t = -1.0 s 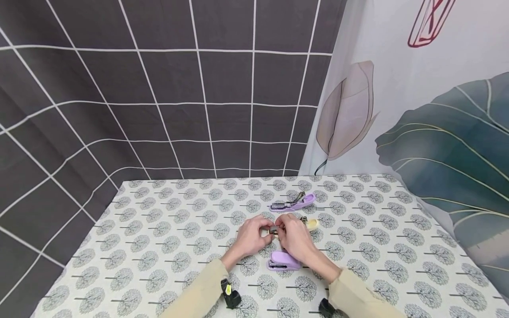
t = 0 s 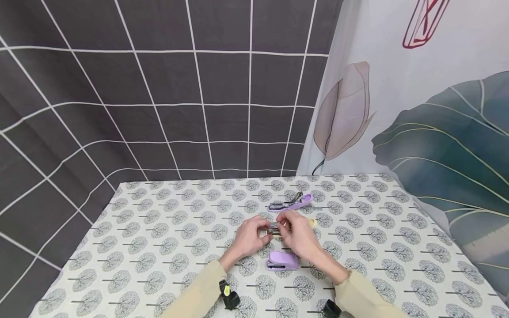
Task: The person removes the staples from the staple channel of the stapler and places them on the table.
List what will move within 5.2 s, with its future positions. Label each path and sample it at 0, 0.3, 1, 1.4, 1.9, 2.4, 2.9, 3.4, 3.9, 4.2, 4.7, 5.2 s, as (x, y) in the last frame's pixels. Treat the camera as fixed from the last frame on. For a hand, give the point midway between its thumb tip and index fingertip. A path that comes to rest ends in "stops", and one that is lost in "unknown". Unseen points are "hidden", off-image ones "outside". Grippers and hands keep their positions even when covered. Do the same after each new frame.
strip of staples: (274, 223) (276, 221) (285, 217) (295, 216) (308, 216) (317, 213) (323, 218) (327, 223) (325, 231) stops
right hand: (283, 227) (285, 225) (295, 219) (304, 218) (314, 218) (324, 215) (333, 220) (335, 226) (334, 232) stops

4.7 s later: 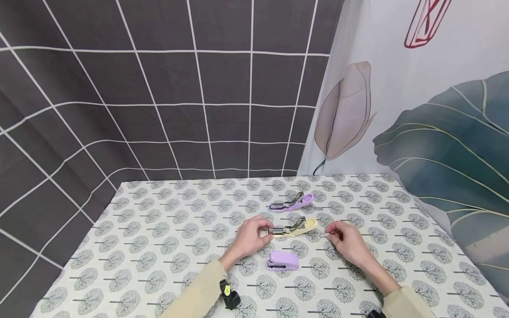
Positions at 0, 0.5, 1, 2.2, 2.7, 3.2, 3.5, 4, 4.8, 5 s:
left hand: (277, 235) (277, 235) (277, 235) (277, 234) (277, 234) (277, 234) (277, 234) (275, 233) (265, 246) (271, 257)
right hand: (331, 236) (333, 236) (332, 237) (332, 238) (332, 237) (333, 237) (333, 237) (332, 236) (311, 247) (298, 253)

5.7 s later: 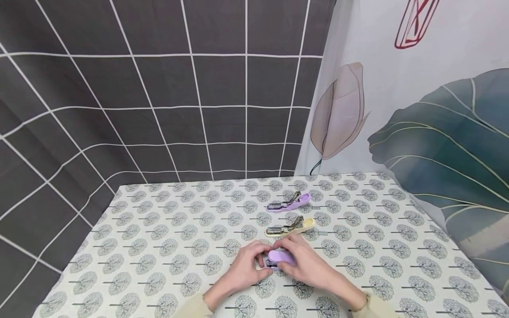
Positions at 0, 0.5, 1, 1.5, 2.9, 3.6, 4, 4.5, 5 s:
right hand: (280, 259) (278, 260) (277, 258) (277, 259) (293, 254) (297, 256) stops

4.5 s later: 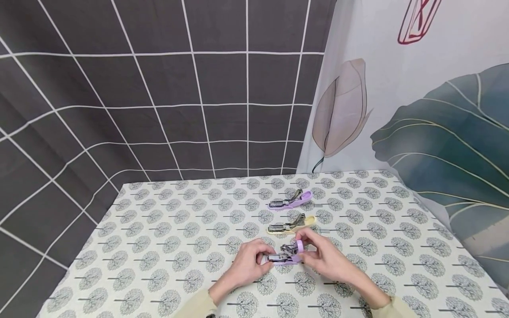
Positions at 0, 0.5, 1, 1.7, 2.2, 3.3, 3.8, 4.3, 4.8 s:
right hand: (301, 253) (302, 253) (306, 253) (313, 255) (318, 258) (328, 243) (311, 250) (293, 264) (283, 263)

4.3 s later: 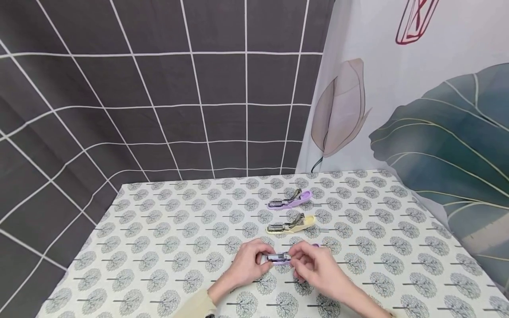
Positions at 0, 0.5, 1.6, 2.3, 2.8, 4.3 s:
purple stapler: (285, 258) (291, 251) (296, 250) (295, 249) (295, 249) (301, 248)
right hand: (292, 263) (283, 262) (279, 264) (280, 263) (280, 262) (277, 259)

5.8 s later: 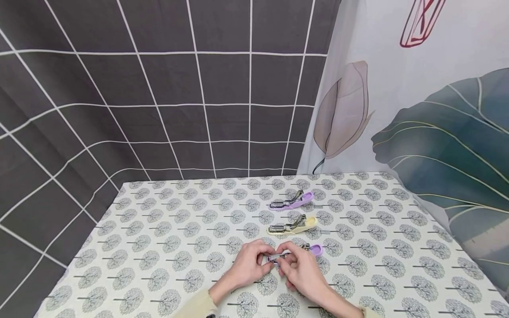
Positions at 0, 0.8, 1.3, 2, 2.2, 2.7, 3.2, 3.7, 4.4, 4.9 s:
purple stapler: (303, 249) (287, 258) (290, 257) (295, 256) stops
strip of staples: (275, 256) (284, 255) (297, 251) (316, 242) (322, 240) (331, 240) (331, 246) (332, 248) (332, 254) (332, 254)
right hand: (280, 262) (288, 260) (302, 255) (322, 246) (328, 244) (337, 243) (339, 247) (340, 252) (338, 258) (340, 260)

